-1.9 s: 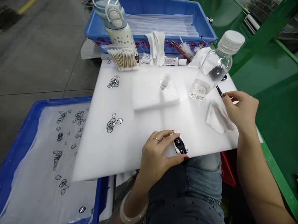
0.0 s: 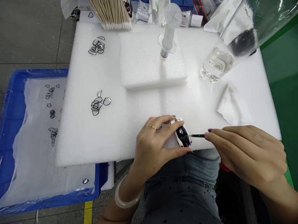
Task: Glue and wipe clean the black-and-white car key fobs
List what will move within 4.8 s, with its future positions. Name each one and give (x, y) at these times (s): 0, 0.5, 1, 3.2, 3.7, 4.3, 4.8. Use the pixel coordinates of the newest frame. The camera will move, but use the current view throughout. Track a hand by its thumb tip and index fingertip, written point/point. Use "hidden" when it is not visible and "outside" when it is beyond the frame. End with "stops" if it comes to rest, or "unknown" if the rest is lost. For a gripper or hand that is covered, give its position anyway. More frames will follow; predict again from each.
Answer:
black tweezers with yellow band: (203, 136) hidden hidden (268, 94) stops
white wiping cloth: (233, 106) (233, 106) (233, 106) hidden (274, 68) hidden (176, 117)
clear plastic bottle with white cap: (244, 34) (244, 34) (244, 34) (245, 48) (267, 62) (226, 19) (236, 16)
small black-rimmed oval piece: (107, 101) (107, 101) (107, 101) hidden hidden (169, 121) (161, 123)

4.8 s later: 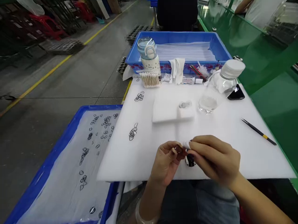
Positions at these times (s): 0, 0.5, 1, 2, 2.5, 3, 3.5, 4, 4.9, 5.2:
black-and-white car-shaped key fob: (190, 161) (190, 161) (190, 161) (190, 153) (190, 153) (191, 153) (190, 157) (189, 156) (191, 154) (190, 156)
white wiping cloth: (187, 146) (184, 146) (211, 146) (199, 155) (199, 156) (209, 156) (201, 160) (198, 165) (224, 142) (224, 142)
left hand: (178, 151)/(179, 147) (183, 152)/(179, 150) (183, 153)/(181, 149) (187, 159)/(189, 147) (187, 158)/(189, 147) (187, 162)/(198, 143) (183, 157)/(191, 147) (181, 156)/(190, 147) (184, 153)/(191, 146) (183, 155)/(191, 148)
right hand: (190, 152)/(185, 153) (191, 151)/(186, 150) (218, 147)/(212, 145) (198, 156)/(196, 154) (197, 156)/(195, 152) (206, 155)/(204, 152) (200, 162)/(196, 157) (195, 169)/(190, 164) (195, 159)/(196, 156) (194, 171)/(193, 168)

